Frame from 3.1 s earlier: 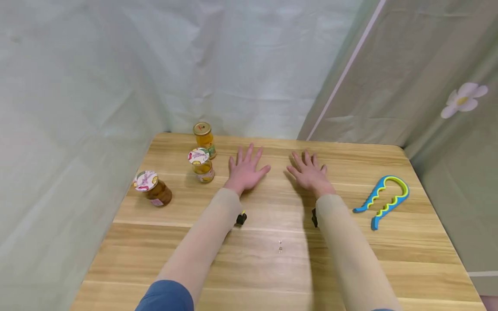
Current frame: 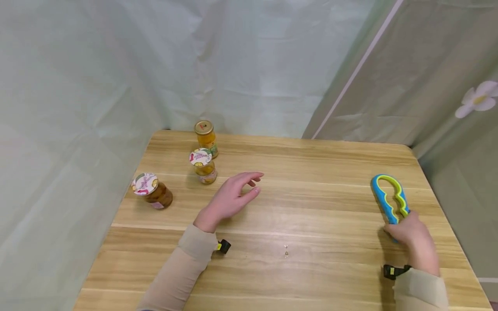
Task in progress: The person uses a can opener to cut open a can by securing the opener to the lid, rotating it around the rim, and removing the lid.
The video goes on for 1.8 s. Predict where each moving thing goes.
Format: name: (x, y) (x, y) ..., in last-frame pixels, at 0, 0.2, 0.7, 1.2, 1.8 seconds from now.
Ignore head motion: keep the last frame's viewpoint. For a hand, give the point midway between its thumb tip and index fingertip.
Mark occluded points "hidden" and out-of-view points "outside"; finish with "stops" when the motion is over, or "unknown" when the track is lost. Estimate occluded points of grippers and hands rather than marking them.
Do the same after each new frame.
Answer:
blue and green jar opener: (391, 199) (393, 199) (401, 170) (353, 151) hidden
left hand: (253, 182) (252, 182) (247, 179) (232, 176) unknown
right hand: (393, 222) (394, 219) (388, 192) (350, 169) unknown

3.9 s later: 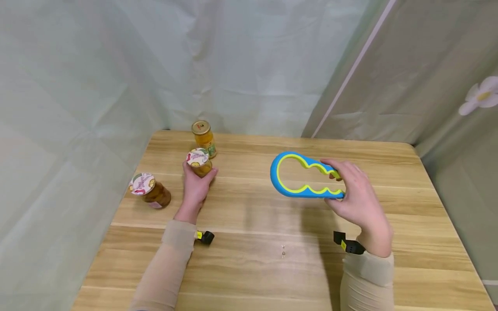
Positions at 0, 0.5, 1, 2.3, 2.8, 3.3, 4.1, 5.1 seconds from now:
blue and green jar opener: (307, 177) (306, 177) (305, 177) (286, 186) (283, 187) stops
small glass jar of yellow fruit: (202, 169) (202, 169) (219, 171) (287, 205) (284, 205) stops
small white patterned jar lid: (198, 156) (198, 157) (215, 159) (292, 189) (287, 189) stops
left hand: (196, 162) (196, 162) (214, 165) (283, 197) (280, 195) stops
right hand: (317, 178) (317, 179) (317, 178) (302, 184) (298, 187) (295, 189) stops

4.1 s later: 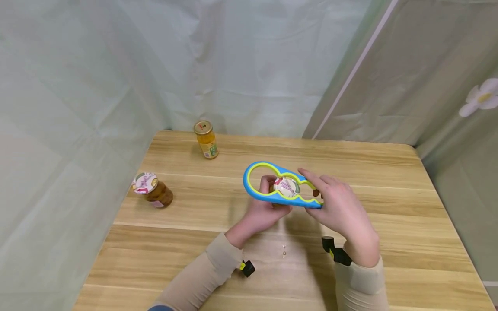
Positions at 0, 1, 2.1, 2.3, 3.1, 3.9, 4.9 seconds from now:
blue and green jar opener: (282, 186) (282, 187) (283, 188) (284, 188) (282, 198) (305, 179) (332, 166)
small glass jar of yellow fruit: (282, 204) (283, 205) (283, 207) (284, 207) (281, 210) (279, 194) (290, 168)
small white patterned jar lid: (286, 187) (286, 188) (287, 190) (288, 191) (286, 199) (309, 181) (335, 169)
left hand: (278, 194) (278, 195) (280, 199) (281, 200) (281, 206) (277, 195) (285, 170)
right hand: (294, 189) (295, 190) (296, 191) (296, 191) (292, 198) (320, 184) (344, 176)

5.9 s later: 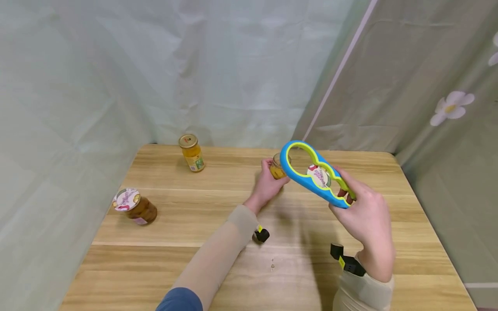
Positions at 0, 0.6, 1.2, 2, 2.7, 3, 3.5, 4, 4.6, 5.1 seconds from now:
blue and green jar opener: (315, 175) (314, 175) (314, 175) (312, 175) (312, 178) (311, 178) (306, 179) (292, 184) (276, 194) (272, 198)
small white patterned jar lid: (318, 177) (317, 177) (317, 177) (315, 178) (315, 179) (314, 180) (310, 181) (296, 185) (280, 196) (276, 199)
left hand: (274, 169) (276, 170) (276, 170) (276, 170) (266, 172) (254, 172) (235, 172) (248, 178) (262, 189) (265, 192)
right hand: (326, 184) (325, 185) (325, 185) (325, 185) (324, 188) (322, 188) (319, 188) (305, 191) (288, 197) (284, 200)

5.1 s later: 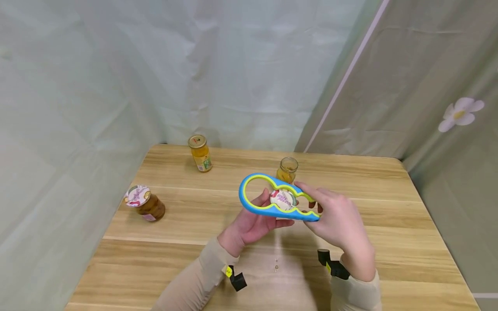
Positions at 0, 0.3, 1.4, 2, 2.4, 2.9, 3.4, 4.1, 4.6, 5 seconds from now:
blue and green jar opener: (279, 198) (279, 200) (277, 202) (277, 204) (276, 204) (280, 202) (297, 183) (306, 178) stops
left hand: (272, 192) (273, 193) (273, 193) (273, 196) (273, 197) (274, 199) (279, 203) stops
right hand: (291, 200) (290, 201) (289, 202) (288, 204) (289, 203) (293, 201) (310, 189) (319, 185) stops

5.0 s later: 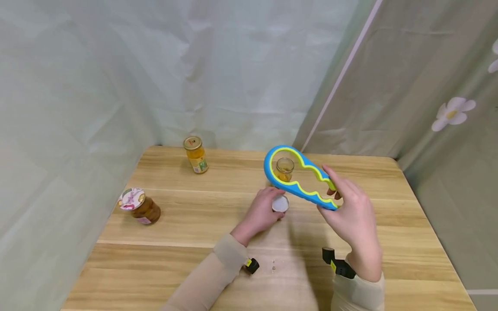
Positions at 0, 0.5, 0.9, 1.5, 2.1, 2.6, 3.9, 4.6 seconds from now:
left hand: (277, 204) (279, 206) (279, 206) (278, 207) (278, 207) (278, 206) (248, 173) unknown

